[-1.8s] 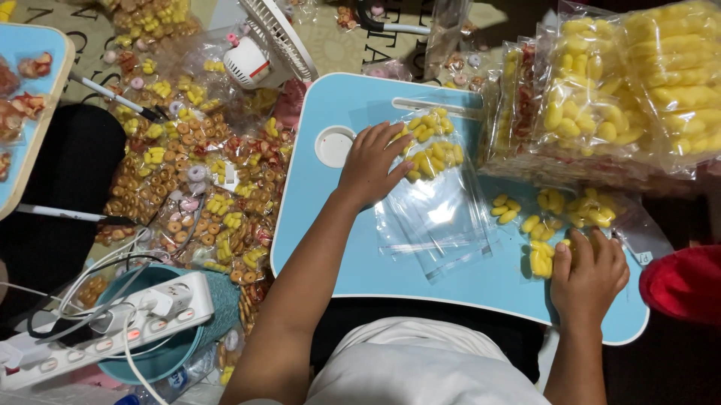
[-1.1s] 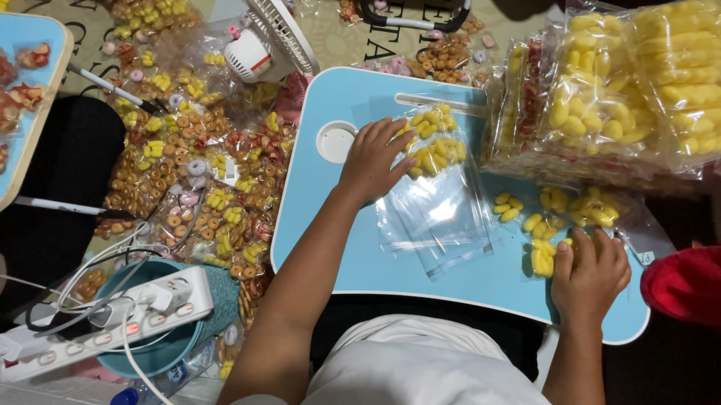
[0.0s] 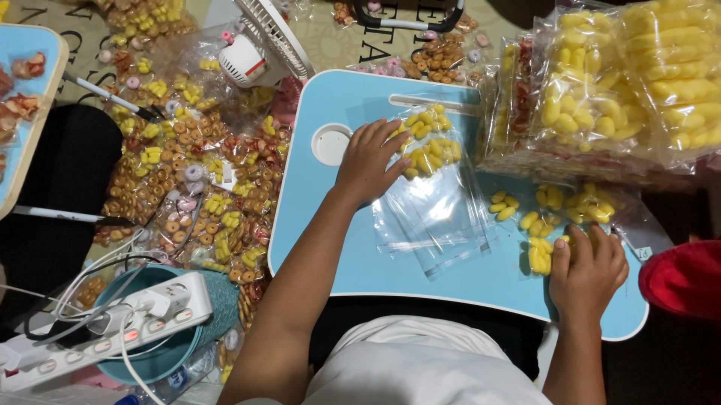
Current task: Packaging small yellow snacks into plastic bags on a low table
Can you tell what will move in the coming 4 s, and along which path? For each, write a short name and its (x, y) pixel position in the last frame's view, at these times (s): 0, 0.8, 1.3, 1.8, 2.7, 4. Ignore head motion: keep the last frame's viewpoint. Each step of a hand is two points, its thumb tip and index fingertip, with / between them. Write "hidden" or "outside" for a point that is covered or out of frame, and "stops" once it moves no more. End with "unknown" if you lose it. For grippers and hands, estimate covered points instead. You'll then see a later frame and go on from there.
right hand: (562, 244)/(572, 231) (562, 244)/(572, 231) (565, 243)/(575, 229) (534, 249)/(543, 227) (639, 400)/outside (557, 266)/(554, 243)

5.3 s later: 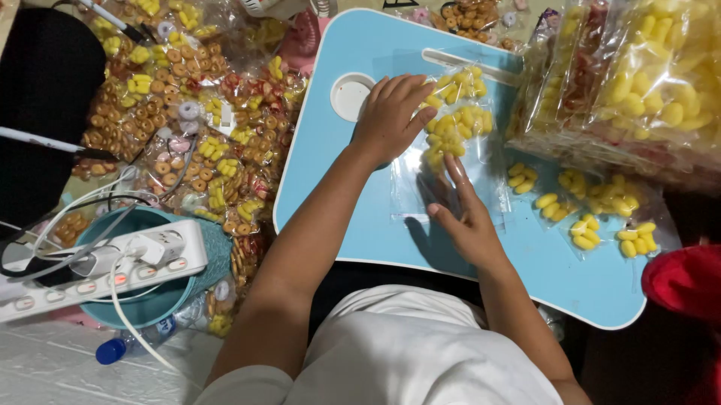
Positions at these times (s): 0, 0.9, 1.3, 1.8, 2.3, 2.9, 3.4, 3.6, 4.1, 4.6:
small clear packet of yellow snacks: (443, 146) (434, 148) (433, 149) (423, 140) (422, 139) (424, 150) stops
small clear packet of yellow snacks: (554, 207) (554, 207) (554, 207) (554, 207) (554, 207) (549, 207) (497, 246) (458, 199) (476, 164) (489, 159)
left hand: (433, 109)/(435, 85) (418, 95)/(436, 79) (418, 96)/(434, 81) (425, 101)/(436, 84) (432, 106)/(437, 87) (432, 113)/(432, 89) stops
right hand: (435, 206)/(450, 158) (494, 240)/(470, 196) (445, 208)/(435, 179) (452, 223)/(422, 161) (434, 204)/(414, 168) (531, 234)/(538, 207) (509, 257)/(500, 254) (461, 227)/(452, 210) (440, 218)/(454, 185) (459, 217)/(476, 184)

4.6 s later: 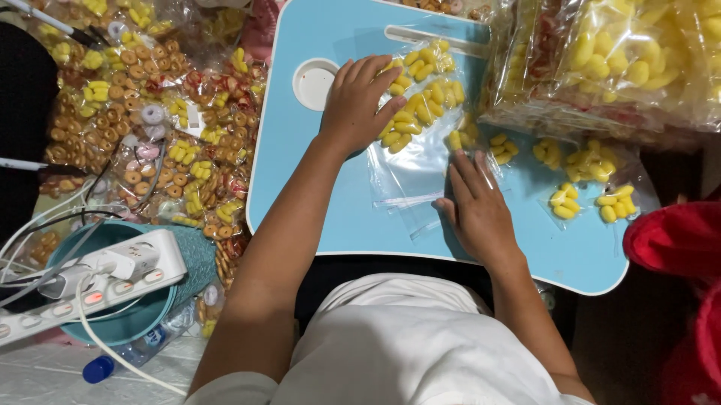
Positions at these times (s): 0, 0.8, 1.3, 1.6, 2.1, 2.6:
small clear packet of yellow snacks: (504, 147) (497, 146) (535, 181) (457, 212) (446, 140) (446, 132)
right hand: (437, 198)/(452, 163) (500, 193)/(494, 164) (531, 200)/(529, 196) (469, 229)/(460, 221) (430, 183)/(439, 151) (416, 181)/(436, 146)

